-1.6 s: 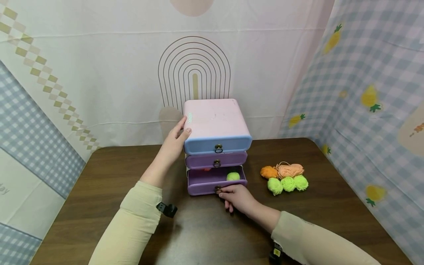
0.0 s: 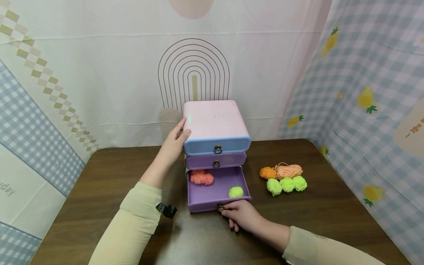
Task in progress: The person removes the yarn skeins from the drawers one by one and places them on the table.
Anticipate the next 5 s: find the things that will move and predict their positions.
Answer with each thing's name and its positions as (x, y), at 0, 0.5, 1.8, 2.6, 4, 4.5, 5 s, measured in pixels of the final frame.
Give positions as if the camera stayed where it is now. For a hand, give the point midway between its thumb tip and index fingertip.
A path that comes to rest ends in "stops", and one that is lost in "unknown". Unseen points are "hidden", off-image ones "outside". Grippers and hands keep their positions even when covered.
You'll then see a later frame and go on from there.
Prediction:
right hand: (221, 211) (221, 213) (232, 212) (237, 190) (236, 193) stops

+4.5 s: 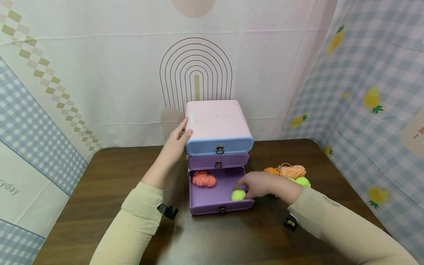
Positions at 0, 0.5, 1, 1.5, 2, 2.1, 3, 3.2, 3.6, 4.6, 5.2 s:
lime green yarn ball: (239, 195) (239, 195) (238, 195) (237, 191) (240, 186) (242, 186) (264, 183) (270, 188) (278, 197) (285, 204) (285, 202)
right hand: (240, 194) (240, 195) (238, 195) (238, 190) (242, 187) (243, 186) (265, 183) (271, 187) (279, 194) (285, 202) (286, 200)

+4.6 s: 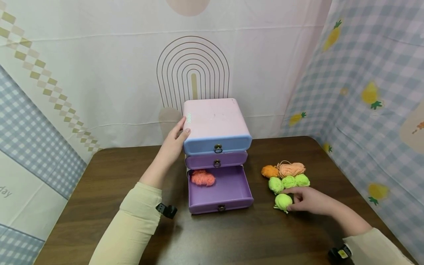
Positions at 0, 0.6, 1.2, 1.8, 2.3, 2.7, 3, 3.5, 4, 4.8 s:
right hand: (284, 199) (285, 198) (288, 196) (281, 189) (264, 182) (246, 180) (233, 180) (223, 182) (213, 181) (210, 182)

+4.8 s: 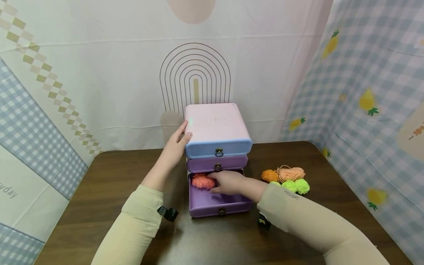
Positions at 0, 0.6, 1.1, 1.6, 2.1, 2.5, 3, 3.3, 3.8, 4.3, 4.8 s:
coral pink yarn skein: (203, 182) (202, 182) (202, 185) (205, 192) (206, 192) (205, 194) (203, 196) (203, 196) (205, 196) (208, 191) (212, 187)
right hand: (210, 185) (209, 187) (208, 187) (212, 190) (213, 191) (209, 192) (208, 195) (210, 195) (211, 194) (213, 190) (217, 187)

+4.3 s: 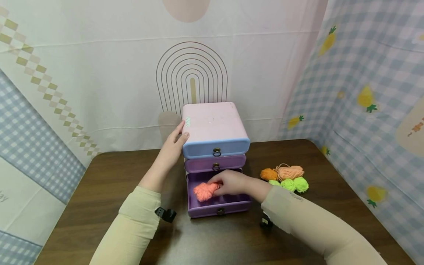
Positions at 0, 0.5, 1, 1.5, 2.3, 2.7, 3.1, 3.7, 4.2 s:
coral pink yarn skein: (206, 191) (210, 187) (217, 186) (230, 182) (257, 180) (271, 183) (283, 186) (299, 196) (302, 199)
right hand: (212, 190) (216, 187) (223, 186) (236, 181) (262, 182) (276, 184) (288, 187) (305, 196) (306, 200)

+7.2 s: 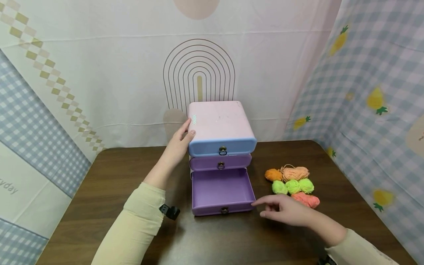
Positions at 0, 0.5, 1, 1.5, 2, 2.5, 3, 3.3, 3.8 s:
right hand: (258, 209) (244, 215) (238, 217) (234, 220) (233, 220) (232, 218) (229, 217) (228, 216) (226, 217)

